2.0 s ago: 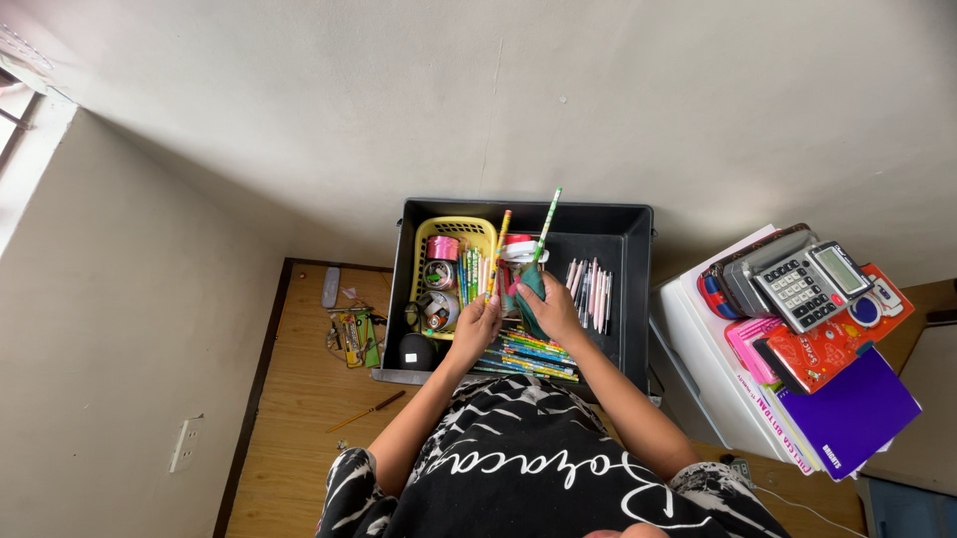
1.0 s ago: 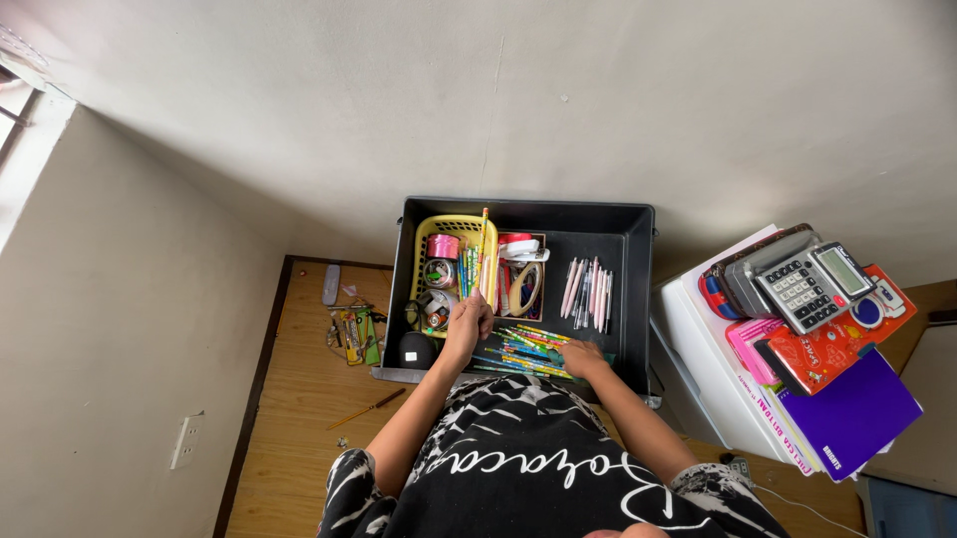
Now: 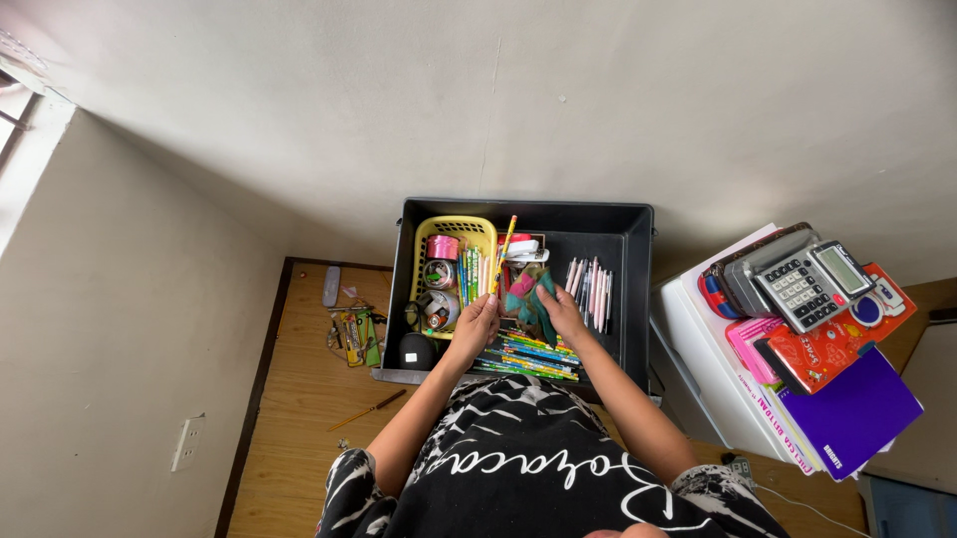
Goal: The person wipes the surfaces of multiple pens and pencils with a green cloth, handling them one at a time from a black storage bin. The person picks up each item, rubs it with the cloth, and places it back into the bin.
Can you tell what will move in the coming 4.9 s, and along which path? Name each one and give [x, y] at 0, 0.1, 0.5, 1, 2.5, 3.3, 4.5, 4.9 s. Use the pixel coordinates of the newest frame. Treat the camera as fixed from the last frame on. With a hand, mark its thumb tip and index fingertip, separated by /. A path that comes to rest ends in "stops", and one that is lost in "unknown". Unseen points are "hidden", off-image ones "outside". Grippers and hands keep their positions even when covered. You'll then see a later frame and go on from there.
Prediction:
green patterned cloth: [535, 297] [529, 294] [520, 284] [532, 287] [538, 278] [535, 283] [546, 279] [531, 285]
yellow pencil: [502, 257] [502, 258] [525, 272] [536, 278] [546, 273] [542, 273] [549, 284] [543, 264]
left hand: [494, 296]/[502, 315] [493, 297]/[502, 315] [511, 310]/[513, 331] [517, 316]/[518, 332] stops
right hand: [538, 285]/[528, 288] [545, 278]/[532, 283] [523, 285]/[517, 276] [530, 279]/[523, 282] [544, 268]/[536, 276] [536, 276]/[524, 278] [558, 264]/[550, 268] [530, 280]/[522, 281]

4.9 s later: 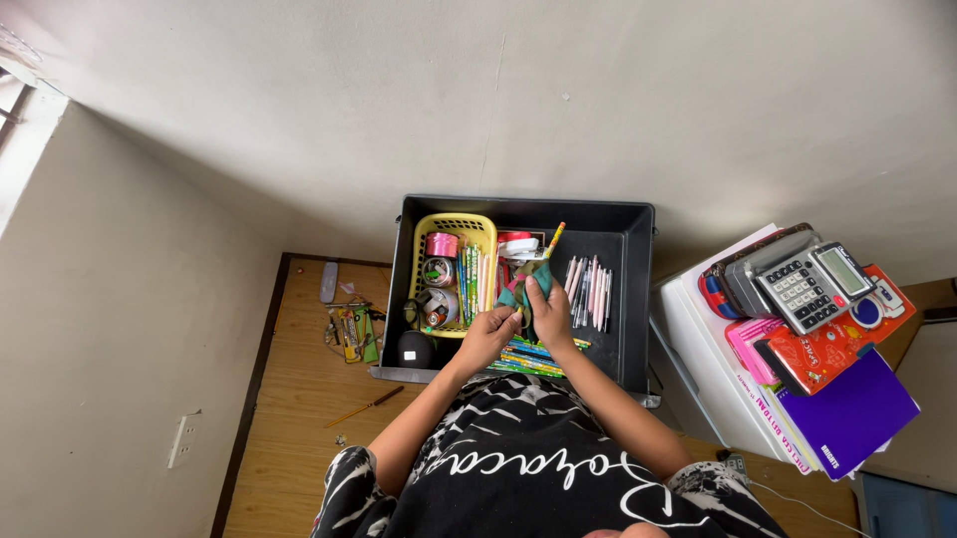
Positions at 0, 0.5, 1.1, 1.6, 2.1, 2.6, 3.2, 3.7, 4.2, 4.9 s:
green patterned cloth: [531, 284] [530, 284] [551, 278] [554, 279] [538, 282] [529, 290] [528, 303] [541, 326] [598, 356] [589, 301]
yellow pencil: [543, 263] [544, 263] [549, 285] [548, 291] [547, 279] [537, 257] [521, 258] [532, 334] hidden hidden
left hand: [520, 315]/[517, 333] [521, 314]/[518, 333] [525, 324]/[517, 342] [525, 326]/[516, 344] [525, 320]/[517, 338] [523, 320]/[504, 319] [516, 316]/[487, 282] [470, 299]/[459, 282] [455, 302]/[445, 286] [468, 313]/[460, 302]
right hand: [530, 278]/[522, 279] [529, 281]/[519, 284] [562, 263]/[552, 266] [567, 262]/[558, 265] [549, 270]/[537, 275] [523, 287]/[514, 292] [521, 305]/[518, 301] [548, 337]/[544, 326] [574, 348]/[563, 341] [586, 307]/[595, 309]

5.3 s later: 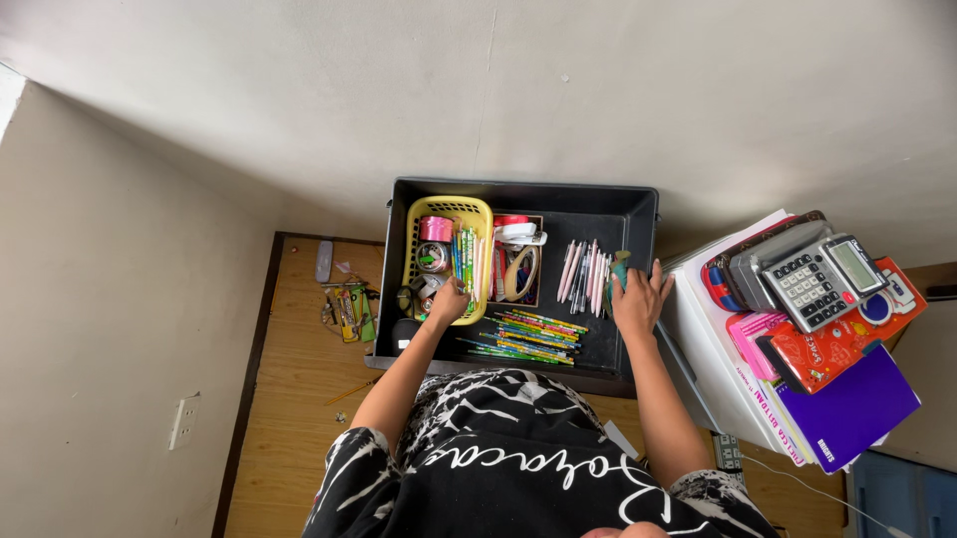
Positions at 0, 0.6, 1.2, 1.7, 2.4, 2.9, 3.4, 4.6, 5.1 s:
green patterned cloth: [618, 273] [618, 275] [618, 273] [618, 274] [619, 275] [618, 274] [619, 274] [534, 261] [542, 267]
pale pink pen: hidden hidden hidden hidden hidden hidden [484, 256] [523, 266] [531, 265]
whitish pen: hidden hidden hidden hidden hidden hidden [477, 256] [499, 266] [510, 269]
left hand: [472, 289]/[464, 278] [490, 267]/[480, 246] [491, 243]/[479, 247] [488, 247]/[486, 254] [484, 264]/[483, 262] [486, 266]/[488, 263] [482, 261]/[480, 261] [509, 288]/[507, 280] [520, 293]/[516, 288]
right hand: [614, 274]/[625, 272] [614, 276]/[626, 271] [614, 276]/[626, 271] [614, 277]/[626, 274] [615, 278]/[626, 276] [615, 278]/[626, 273] [615, 276]/[626, 274] [555, 253]/[539, 248] [537, 253]/[539, 258]

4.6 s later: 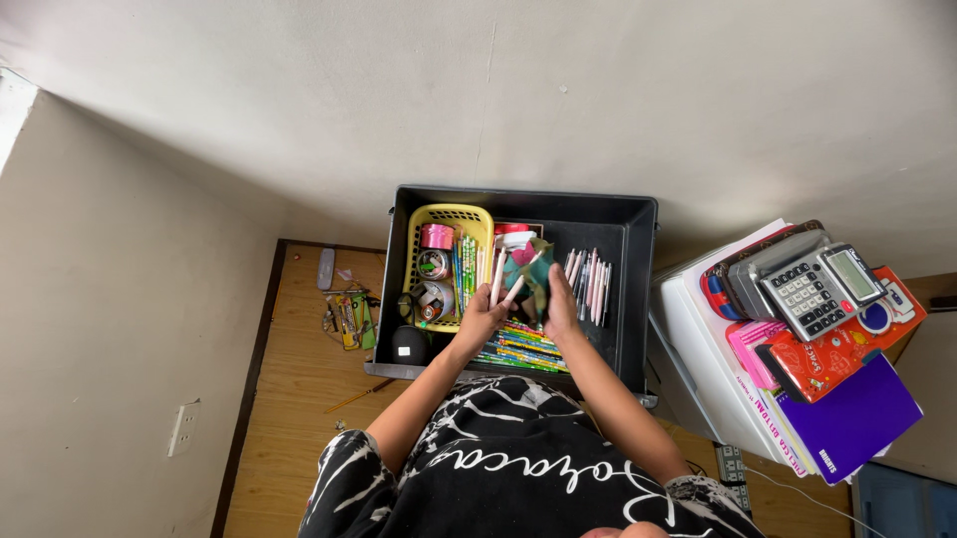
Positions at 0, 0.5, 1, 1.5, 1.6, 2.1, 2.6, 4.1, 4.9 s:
green patterned cloth: [532, 273] [541, 279] [554, 268] [540, 279] [542, 278] [558, 268] [546, 268] [539, 276] [552, 269]
pale pink pen: [522, 278] [530, 278] [535, 287] [537, 270] [539, 271] [538, 289] [534, 283] [533, 270] [537, 290]
whitish pen: [498, 278] [509, 281] [509, 283] [508, 283] [512, 284] [516, 290] [510, 286] [506, 285] [516, 294]
left hand: [508, 300]/[506, 292] [518, 305]/[515, 300] [517, 305]/[522, 304] [518, 306]/[518, 304] [522, 309]/[522, 307] [524, 314]/[524, 312] [518, 307]/[522, 309] [518, 309]/[517, 307] [525, 316]/[524, 314]
right hand: [553, 266]/[538, 261] [536, 265]/[538, 271] [567, 247]/[559, 251] [535, 267]/[532, 271] [539, 263]/[537, 268] [563, 249]/[558, 254] [555, 251]/[545, 256] [532, 267]/[529, 266] [564, 249]/[555, 251]

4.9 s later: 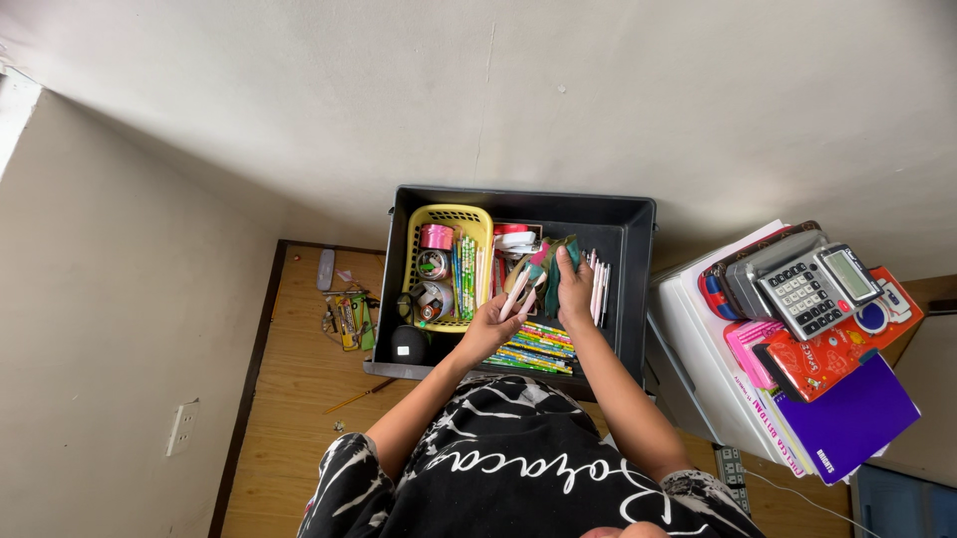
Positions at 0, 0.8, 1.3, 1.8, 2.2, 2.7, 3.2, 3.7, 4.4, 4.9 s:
green patterned cloth: [550, 269] [544, 281] [540, 291] [582, 317] [596, 307] [602, 301] [590, 297] [540, 284] [519, 275] [525, 274]
pale pink pen: [535, 290] [537, 267] [543, 260] [596, 288] [603, 289] [604, 296] [610, 300] [606, 307] stops
left hand: [524, 316]/[523, 314] [524, 308]/[524, 301] [518, 302]/[515, 305] [511, 302]/[511, 308] [509, 303]/[508, 309] [509, 306]/[508, 311] [499, 304]/[513, 301] [502, 298]/[513, 292] [510, 301]/[517, 310] [516, 302]/[518, 310]
right hand: [562, 249]/[553, 251] [539, 266]/[532, 270] [534, 282]/[529, 284] [572, 302]/[583, 307] [588, 306]/[600, 305] [608, 300]/[610, 299] [586, 294]/[597, 291] [540, 266]/[534, 270] [518, 273]/[515, 264] [521, 265]/[520, 265]

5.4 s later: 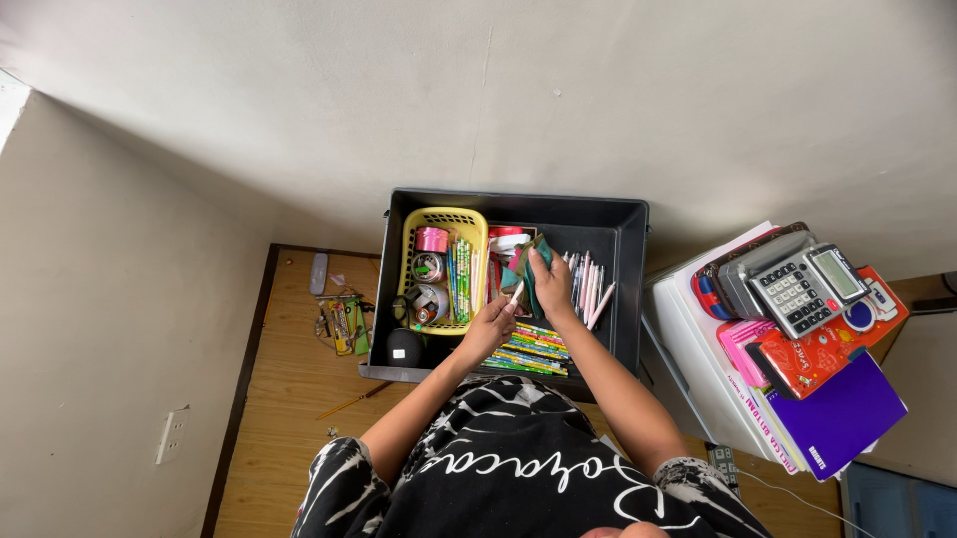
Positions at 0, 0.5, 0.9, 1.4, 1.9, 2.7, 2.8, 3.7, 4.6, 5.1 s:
green patterned cloth: [526, 265] [524, 273] [520, 281] [528, 263] [532, 262] [526, 271] [524, 270] [529, 270] [513, 316] [517, 319]
left hand: [513, 305]/[519, 315] [512, 307]/[514, 316] [507, 308]/[511, 316] [515, 306]/[519, 315] [515, 307]/[521, 314] [508, 309]/[510, 313] [507, 310]/[508, 313] [506, 304]/[516, 315] [501, 303]/[492, 300] [504, 306]/[497, 311]
right hand: [532, 251]/[524, 259] [524, 261]/[520, 267] [504, 283]/[513, 274] [526, 258]/[526, 261] [542, 248]/[534, 253] [510, 274]/[525, 267] [507, 278]/[525, 267] [544, 254]/[535, 273] [506, 304]/[505, 298] [508, 320]/[513, 311]

